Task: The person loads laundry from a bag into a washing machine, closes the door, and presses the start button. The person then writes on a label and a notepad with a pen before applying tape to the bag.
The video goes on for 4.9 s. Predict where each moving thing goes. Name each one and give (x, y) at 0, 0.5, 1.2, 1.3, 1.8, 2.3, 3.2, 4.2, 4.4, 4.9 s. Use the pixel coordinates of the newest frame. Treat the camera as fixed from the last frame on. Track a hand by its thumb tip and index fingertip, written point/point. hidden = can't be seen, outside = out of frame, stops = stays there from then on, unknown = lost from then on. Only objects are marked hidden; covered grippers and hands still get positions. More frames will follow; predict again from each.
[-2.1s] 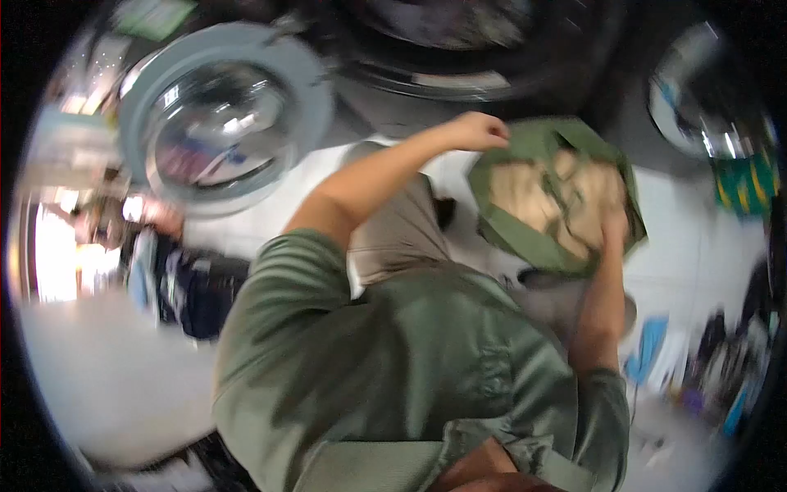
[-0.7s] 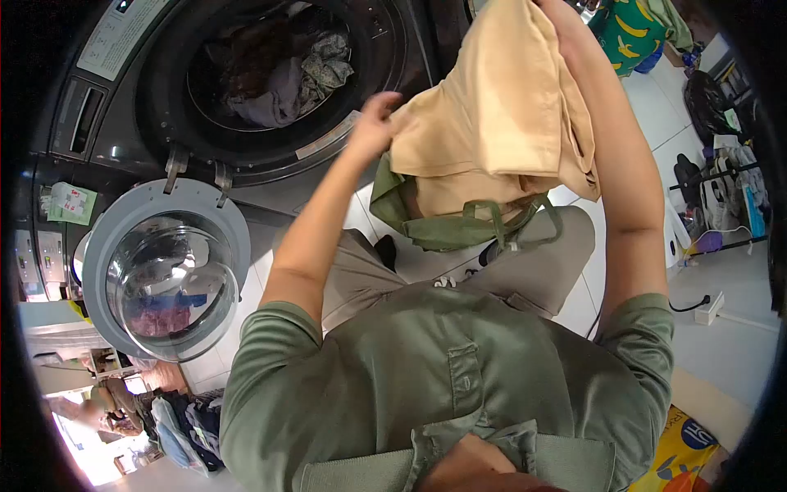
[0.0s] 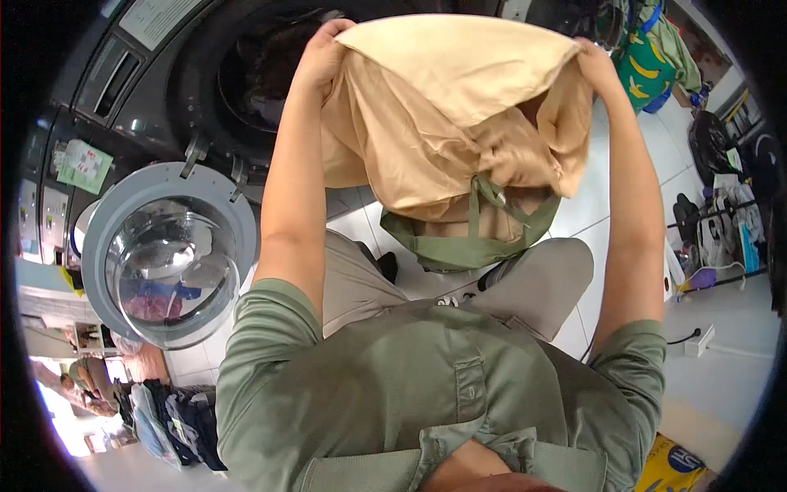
beige bed sheet: (455, 111) (458, 180) (453, 181) (455, 180) (455, 183) (464, 177) (401, 98) (298, 91) (320, 95) (298, 82)
left hand: (357, 30)/(362, 29) (402, 209)/(395, 192) (371, 218)/(363, 204) (374, 219)/(366, 206) (379, 216)/(373, 201) (417, 195)/(402, 182) outside (289, 74)/(254, 76) (337, 107)/(309, 84) (288, 98)/(284, 89)
right hand: (576, 47)/(569, 38) (530, 179)/(525, 183) (527, 177)/(527, 181) (527, 175)/(528, 179) (523, 185)/(523, 181) (533, 124)/(524, 123) (506, 90)/(492, 91) (500, 173)/(504, 173) (512, 226)/(529, 212) (528, 210)/(543, 211)

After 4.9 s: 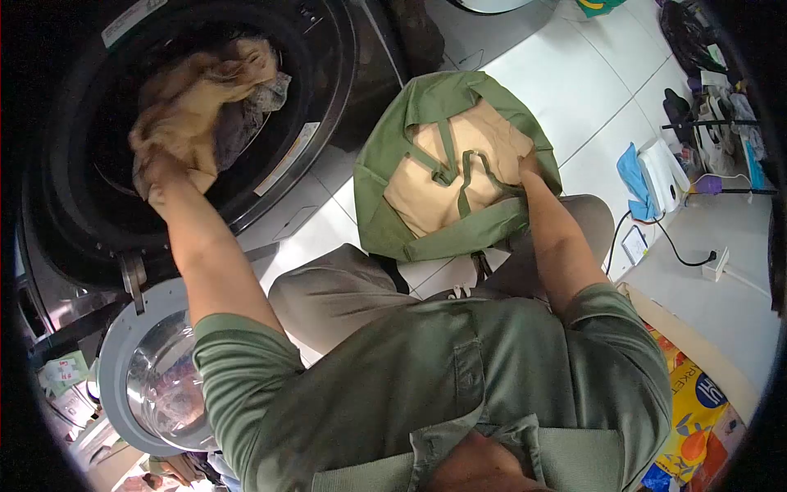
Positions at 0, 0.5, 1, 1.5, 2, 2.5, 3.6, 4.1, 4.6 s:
beige bed sheet: (197, 111) (201, 134) (194, 174) stops
beige bed sheet: (457, 170) (448, 178) (450, 187) (452, 171) (453, 187) (450, 169) (453, 186) (433, 146) (466, 360)
left hand: (192, 141)/(184, 133) (243, 217)/(225, 213) (316, 355)/(317, 353) (372, 365)/(372, 366) (356, 352)/(356, 355) (272, 385)/(274, 366) (326, 347)/(301, 300) (316, 285)/(306, 253) (436, 157)/(408, 125)
right hand: (515, 153)/(531, 148) (487, 166)/(490, 162) (493, 154)/(497, 155) (493, 150)/(496, 147) (498, 153)/(500, 143) (490, 151)/(493, 146) (483, 171)/(488, 143) outside unknown

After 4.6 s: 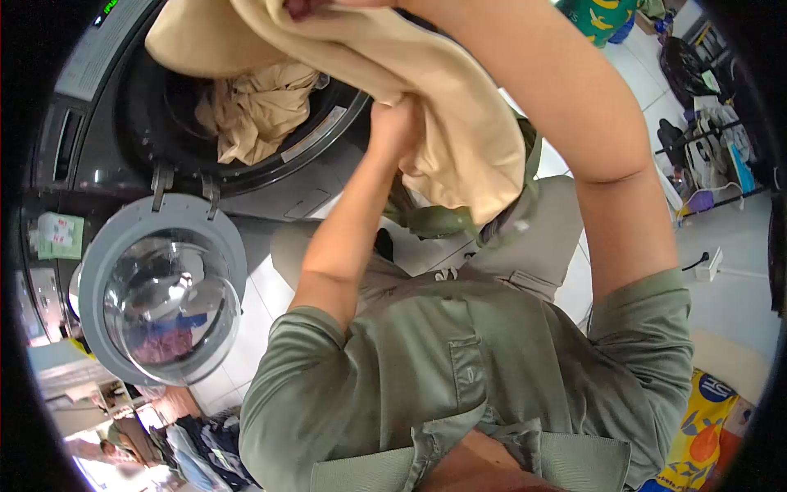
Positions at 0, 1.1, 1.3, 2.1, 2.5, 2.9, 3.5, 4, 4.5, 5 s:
beige bed sheet: (256, 113) hidden hidden hidden hidden hidden hidden hidden hidden (414, 163)
beige bed sheet: (412, 86) (311, 96) (305, 95) (283, 88) (283, 71) (318, 45) (318, 45) (269, 65) (246, 71) (368, 83)
white and orange pillowcase: hidden (475, 157) (475, 156) (470, 148) (475, 162) (446, 141) (247, 66) (264, 88) (286, 84) (471, 113)
left hand: (423, 86)/(409, 76) (289, 106)/(269, 111) (286, 99)/(274, 104) (215, 59)/(212, 61) (290, 73)/(280, 70) (342, 119)/(346, 124) (214, 72)/(221, 70) (219, 81)/(196, 95) (249, 87)/(254, 90) (411, 113)/(408, 96)
right hand: outside (465, 175)/(475, 171) (467, 174)/(478, 174) (481, 157)/(490, 159) (508, 147)/(516, 146) (409, 146)/(409, 149) (487, 134)/(492, 133) (345, 103)/(350, 74) (274, 79)/(285, 67) (469, 81)/(472, 74)

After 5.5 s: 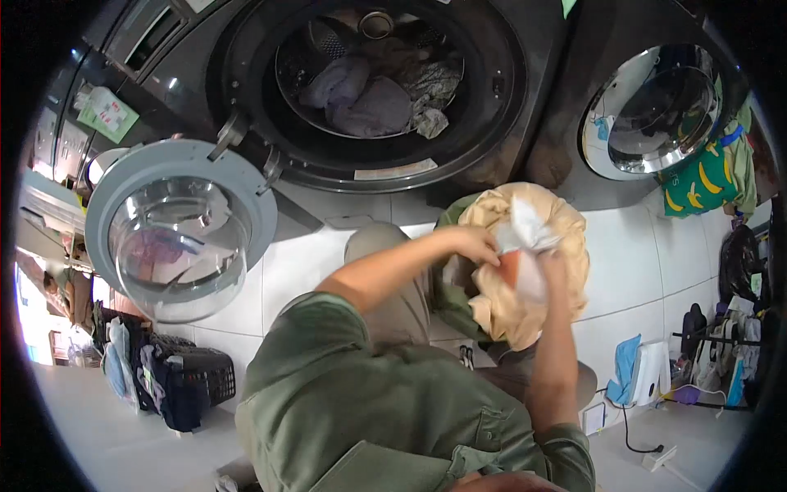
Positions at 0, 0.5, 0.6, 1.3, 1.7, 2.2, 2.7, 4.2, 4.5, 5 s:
white and orange pillowcase: (523, 252) (496, 244) (498, 246) (504, 267) hidden hidden hidden hidden hidden hidden
lavender towel: (357, 98) (350, 87) (351, 91) (441, 209) (597, 353) (551, 279) stops
gray floral sheet: (433, 96) (432, 94) (437, 101) (494, 128) (697, 306) (540, 210) stops
tan cloth: hidden hidden hidden hidden (374, 71) (374, 71) (379, 77) (331, 61) (361, 105) (361, 105)
gray and yellow patterned cloth: hidden hidden hidden hidden (413, 96) (413, 96) (413, 96) (413, 96) (421, 93) (369, 46)
brown patterned fringed cloth: (391, 58) (391, 58) (391, 58) (435, 165) (491, 356) hidden hidden hidden hidden hidden
left hand: (494, 263)/(493, 252) (410, 100)/(397, 68) (414, 113)/(405, 87) (497, 177)/(503, 158) (681, 329)/(695, 313) (414, 122)/(407, 116) (416, 96)/(412, 83) (342, 17)/(324, 8) (427, 119)/(412, 94) (331, 4)/(333, 3)
right hand: (539, 252)/(548, 253) (512, 253)/(523, 246) (514, 253)/(526, 248) (524, 250)/(532, 243) (642, 333)/(660, 318) (497, 238)/(520, 215) (497, 238)/(517, 217) unknown

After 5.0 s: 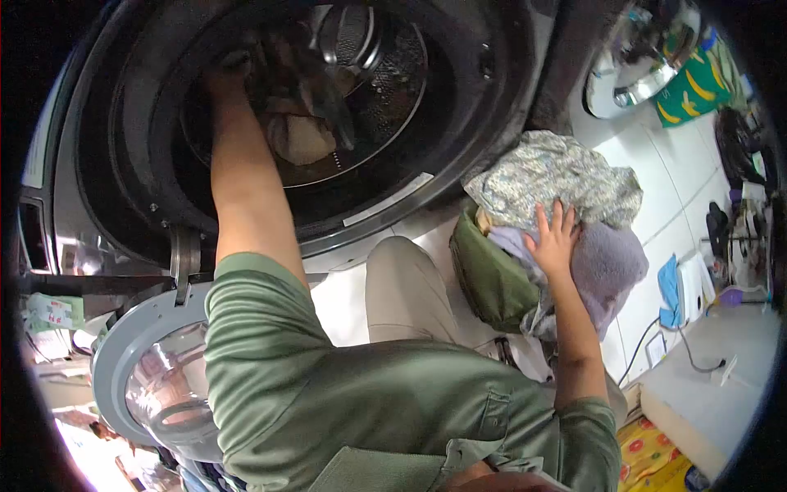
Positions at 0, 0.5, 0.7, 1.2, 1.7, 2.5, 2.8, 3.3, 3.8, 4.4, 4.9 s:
beige bed sheet: (609, 360) (609, 360) (609, 360) (609, 360) (609, 360) (609, 360) (609, 360) (609, 360) (609, 360) (570, 252) (639, 367)
white and orange pillowcase: hidden hidden hidden hidden hidden hidden hidden (627, 347) (633, 326) (246, 113) (407, 397)
lavender towel: (600, 261) (600, 261) (600, 261) (600, 261) (600, 261) (600, 261) (552, 283) (478, 151) (348, 167) stops
gray floral sheet: (553, 182) (553, 182) (592, 190) (636, 175) (684, 165) (469, 95) (293, 121) (337, 106) (396, 91) stops
gray and yellow patterned cloth: (289, 74) (328, 162) (328, 162) (328, 162) (328, 162) hidden hidden hidden hidden hidden hidden
left hand: (219, 46)/(221, 43) (551, 231)/(558, 198) (587, 181)/(587, 166) unknown
right hand: (529, 237)/(540, 206) (577, 307)/(601, 292) (581, 316)/(603, 302) (576, 284)/(625, 278) (613, 239)/(642, 227) (673, 290)/(691, 208) (589, 330)/(610, 301) (458, 376)/(502, 323) (614, 211)/(603, 203) (595, 240)/(612, 237) (615, 294)/(606, 256)

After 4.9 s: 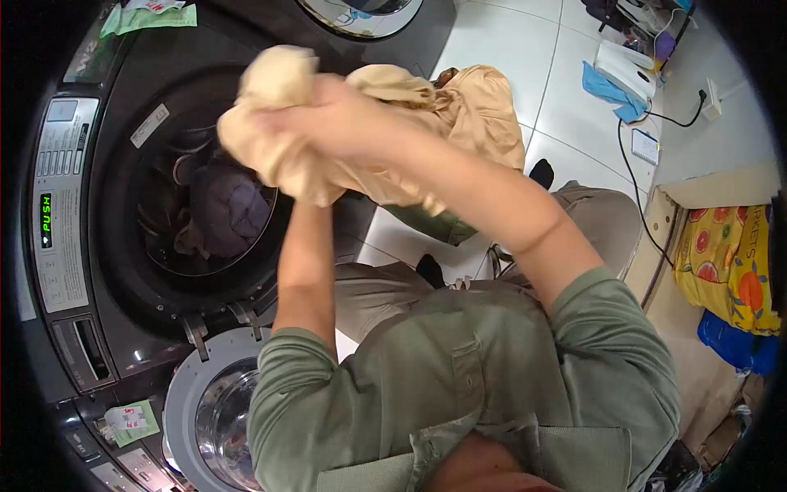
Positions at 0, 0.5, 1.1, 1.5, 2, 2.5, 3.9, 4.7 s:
beige bed sheet: (486, 117) (486, 117) (486, 117) (442, 123) (245, 213) (244, 178) (252, 200) hidden
beige bed sheet: (332, 129) (261, 143) (225, 192) (221, 148) (221, 148) (221, 148) (221, 148) hidden
brown patterned fringed cloth: hidden (443, 76) (443, 76) (443, 76) (443, 76) (418, 119) (261, 146) hidden
left hand: (348, 124)/(339, 97) (165, 193)/(167, 187) (198, 203)/(196, 207) (322, 189)/(307, 168) (206, 193)/(199, 191) (288, 194)/(257, 166) (255, 201)/(233, 202) (375, 170)/(374, 163)
right hand: (273, 129)/(276, 121) (387, 188)/(392, 129) (290, 190)/(287, 173) (388, 135)/(379, 121) (374, 172)/(367, 151) (371, 150)/(376, 150) (601, 180)/(599, 175) (446, 205)/(451, 196)

